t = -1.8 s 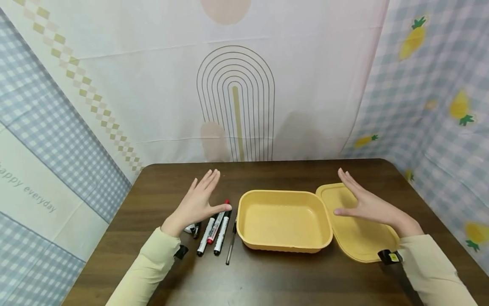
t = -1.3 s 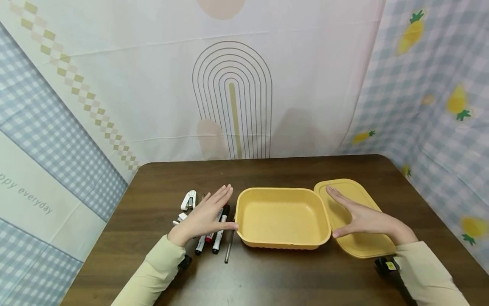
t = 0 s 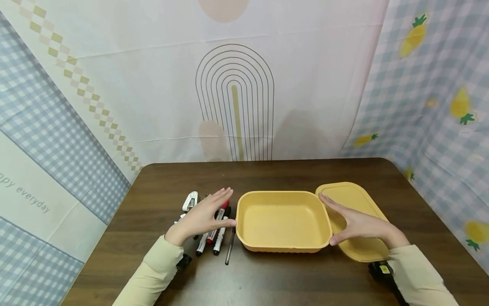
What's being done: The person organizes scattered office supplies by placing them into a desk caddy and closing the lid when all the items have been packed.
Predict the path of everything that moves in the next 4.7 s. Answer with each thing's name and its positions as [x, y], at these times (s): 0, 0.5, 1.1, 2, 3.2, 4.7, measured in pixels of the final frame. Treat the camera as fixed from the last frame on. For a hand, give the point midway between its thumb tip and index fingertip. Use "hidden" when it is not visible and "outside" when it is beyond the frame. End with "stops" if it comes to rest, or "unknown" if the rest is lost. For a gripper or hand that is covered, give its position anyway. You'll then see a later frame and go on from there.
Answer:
left hand: [236, 206] [222, 193] [202, 183] [189, 187] [194, 197] [197, 199]

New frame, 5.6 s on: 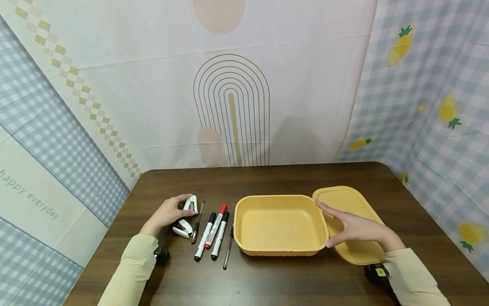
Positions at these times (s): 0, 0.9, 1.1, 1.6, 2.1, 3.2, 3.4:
small white stapler: [191, 204] [185, 184] [182, 180] [169, 163] [161, 150] [197, 130] [208, 125]
left hand: [195, 202] [188, 183] [185, 179] [174, 162] [168, 149] [203, 130] [214, 125]

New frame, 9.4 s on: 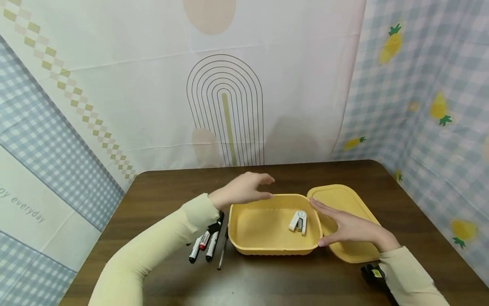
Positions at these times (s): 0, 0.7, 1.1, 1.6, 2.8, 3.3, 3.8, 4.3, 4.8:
clear pen with black grip: [194, 216] [194, 216] [194, 216] [194, 216] [196, 224] [196, 223] [197, 218] [194, 196] [194, 178]
left hand: [277, 189] [223, 175] [208, 182] [204, 196] [204, 210] [204, 209] [204, 203] [200, 181] [200, 163]

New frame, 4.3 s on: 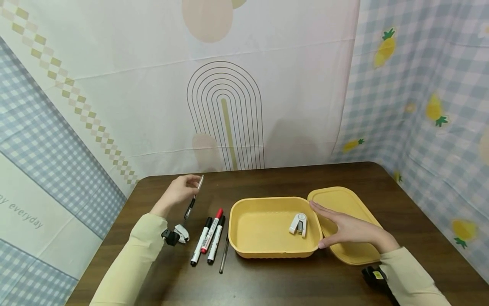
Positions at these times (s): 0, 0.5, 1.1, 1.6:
clear pen with black grip: [194, 197] [194, 179] [220, 165] [256, 155]
left hand: [201, 184] [201, 166] [228, 152] [265, 145]

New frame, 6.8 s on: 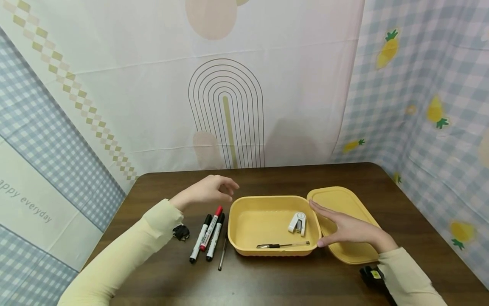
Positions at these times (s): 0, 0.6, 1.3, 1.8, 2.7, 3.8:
left hand: [237, 194] [222, 182] [212, 187] [214, 200] [215, 216] [212, 221]

